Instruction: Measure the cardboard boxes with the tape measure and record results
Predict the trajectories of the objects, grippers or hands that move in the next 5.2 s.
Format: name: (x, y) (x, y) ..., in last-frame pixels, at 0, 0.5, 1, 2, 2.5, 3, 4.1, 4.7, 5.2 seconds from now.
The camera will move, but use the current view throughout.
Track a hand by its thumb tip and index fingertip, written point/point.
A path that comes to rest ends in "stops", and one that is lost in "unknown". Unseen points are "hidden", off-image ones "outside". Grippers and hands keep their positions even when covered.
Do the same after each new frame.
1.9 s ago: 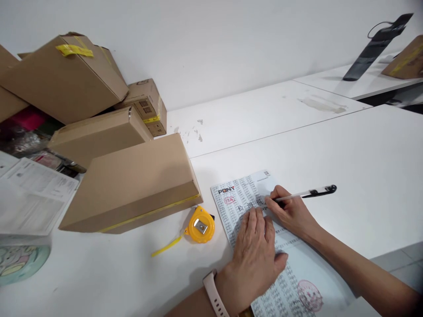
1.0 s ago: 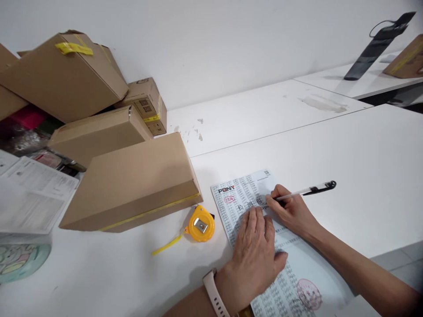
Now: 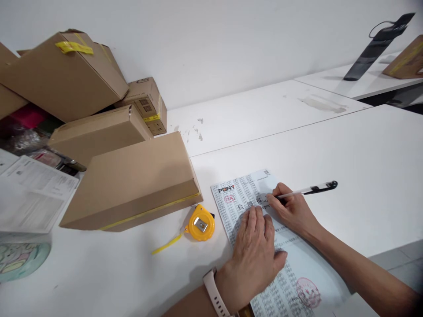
yellow tape measure: (200, 225) (200, 225) (209, 252) outside (28, 200) (51, 193) (155, 242) (66, 316) (23, 288)
black and white pen: (303, 191) (289, 217) (264, 207) stops
long cardboard box with yellow tape stripe: (134, 182) (134, 182) (134, 182) (134, 182) (134, 182) (134, 182) (134, 182) (134, 182) (144, 196)
left hand: (288, 250)/(269, 217) (232, 238)/(230, 223) (214, 255)/(207, 227) outside/(22, 188) (18, 185)/(42, 180) unknown
right hand: (266, 194)/(278, 203) (280, 195)/(262, 188) (273, 203)/(258, 194) (179, 153)/(190, 158) (178, 146)/(188, 151) (174, 148)/(183, 154) (141, 143)/(149, 148) (147, 121)/(151, 130) (176, 174)/(179, 159)

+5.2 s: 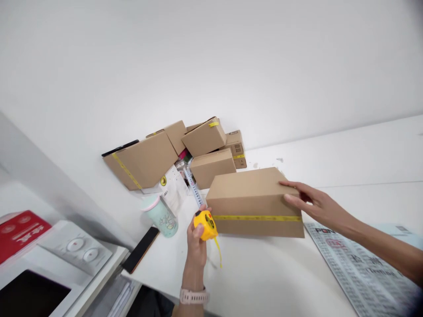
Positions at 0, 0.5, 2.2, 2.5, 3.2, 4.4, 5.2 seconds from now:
yellow tape measure: (206, 225) (255, 256) hidden hidden outside (324, 245) (324, 245)
black and white pen: (406, 249) (406, 249) (406, 249) (406, 249) (406, 249) outside outside
long cardboard box with yellow tape stripe: (254, 203) (256, 191) (249, 206) (249, 202) stops
left hand: (201, 221)/(204, 207) (259, 273)/(249, 222) unknown
right hand: (286, 192)/(280, 184) (265, 160)/(263, 166) (261, 197)/(257, 189) (330, 218)/(304, 205) outside/(414, 300) (408, 255)/outside (407, 260)/outside

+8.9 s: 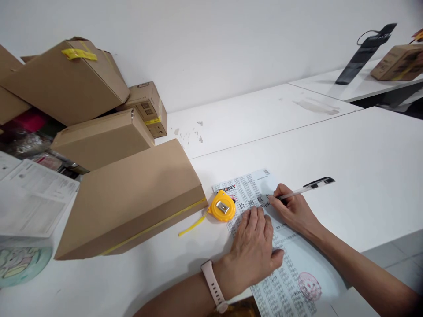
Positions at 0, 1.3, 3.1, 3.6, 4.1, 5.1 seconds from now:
yellow tape measure: (222, 207) (215, 262) (40, 203) (17, 310) (94, 286) (126, 294)
black and white pen: (302, 189) (280, 242) stops
left hand: (285, 250)/(268, 216) (228, 313)/(201, 208) unknown
right hand: (269, 196)/(278, 204) (236, 218)/(242, 240) (170, 158)/(181, 173) (158, 132)/(177, 150) (148, 139)/(154, 146) (139, 159)/(136, 156)

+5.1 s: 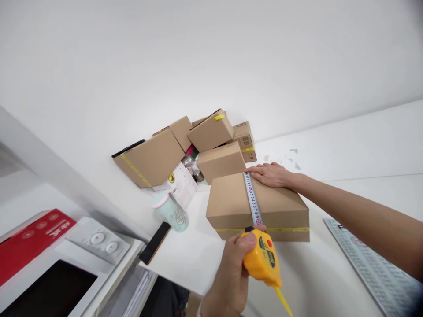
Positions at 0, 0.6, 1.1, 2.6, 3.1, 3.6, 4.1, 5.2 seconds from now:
yellow tape measure: (262, 256) (207, 236) (214, 219) (264, 290) outside outside (350, 297) (337, 272)
long cardboard box with yellow tape stripe: (258, 206) (258, 206) (263, 193) (261, 192) (257, 206) stops
left hand: (251, 234)/(262, 229) (203, 236)/(206, 216) (214, 221)/(213, 196) (259, 303)/(258, 255) unknown
right hand: (251, 173)/(245, 171) (304, 188)/(293, 181) (280, 160)/(282, 163) (266, 166)/(255, 157) (367, 225)/(335, 207) outside outside outside

